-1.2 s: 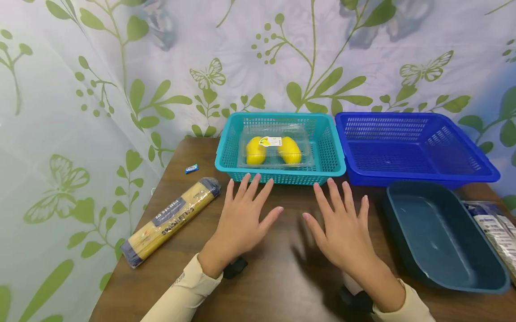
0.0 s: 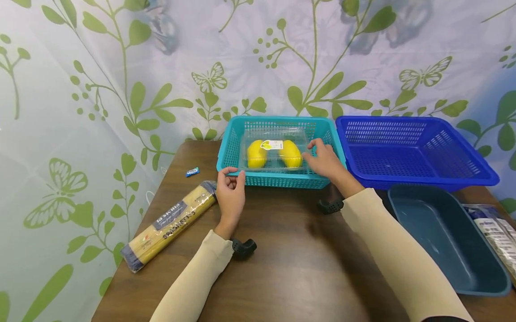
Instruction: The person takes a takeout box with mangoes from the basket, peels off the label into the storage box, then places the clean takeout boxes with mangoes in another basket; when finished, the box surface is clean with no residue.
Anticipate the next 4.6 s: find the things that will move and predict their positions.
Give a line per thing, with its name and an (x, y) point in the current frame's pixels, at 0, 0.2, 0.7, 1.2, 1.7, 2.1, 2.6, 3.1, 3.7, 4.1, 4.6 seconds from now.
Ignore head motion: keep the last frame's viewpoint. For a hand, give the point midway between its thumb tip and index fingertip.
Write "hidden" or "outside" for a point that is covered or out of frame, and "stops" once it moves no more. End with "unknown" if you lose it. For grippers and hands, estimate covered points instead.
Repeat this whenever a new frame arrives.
clear plastic takeout box with two mangoes: (276, 149) (274, 149) (275, 149) (279, 148) (287, 140) (295, 142) (305, 151) (313, 187) (312, 220) (309, 232) (308, 236)
white and yellow sticker label: (272, 145) (272, 145) (273, 144) (276, 142) (285, 132) (292, 134) (304, 143) (308, 180) (308, 214) (304, 225) (303, 229)
right hand: (310, 150) (309, 149) (309, 149) (312, 147) (325, 140) (338, 139) (357, 155) (366, 192) (366, 229) (357, 239) (357, 246)

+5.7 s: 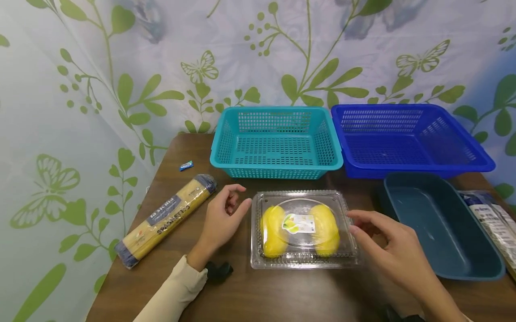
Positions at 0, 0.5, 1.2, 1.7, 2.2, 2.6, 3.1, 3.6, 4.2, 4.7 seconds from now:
white and yellow sticker label: (299, 224) (299, 224) (295, 223) (295, 224) (296, 225) (296, 228) (298, 230) (299, 231) (319, 221) (367, 210)
left hand: (251, 196) (267, 217) stops
right hand: (352, 224) (309, 223) (302, 226) (302, 227) (303, 229) (305, 229) (310, 236) (313, 236) (333, 232) (380, 223)

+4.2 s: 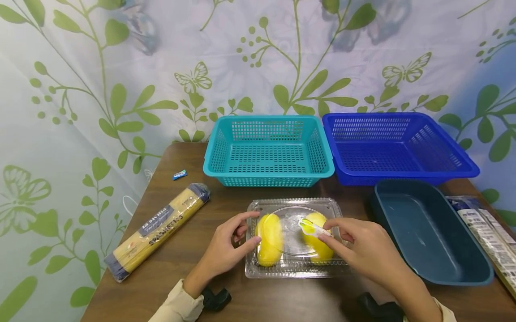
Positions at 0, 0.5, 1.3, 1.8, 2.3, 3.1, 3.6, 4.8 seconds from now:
white and yellow sticker label: (312, 228) (359, 216) (412, 225) (407, 234) (408, 240) stops
right hand: (326, 239) (372, 228) (429, 235) (424, 245) (422, 248) (442, 204) (432, 173) (439, 168)

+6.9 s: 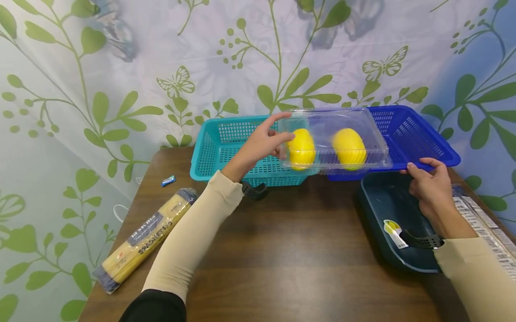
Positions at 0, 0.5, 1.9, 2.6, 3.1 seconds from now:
clear plastic takeout box with two mangoes: (333, 141) (355, 127) (374, 143) (376, 147) (370, 153)
left hand: (298, 123) (324, 107) (357, 128) (359, 139) (368, 175)

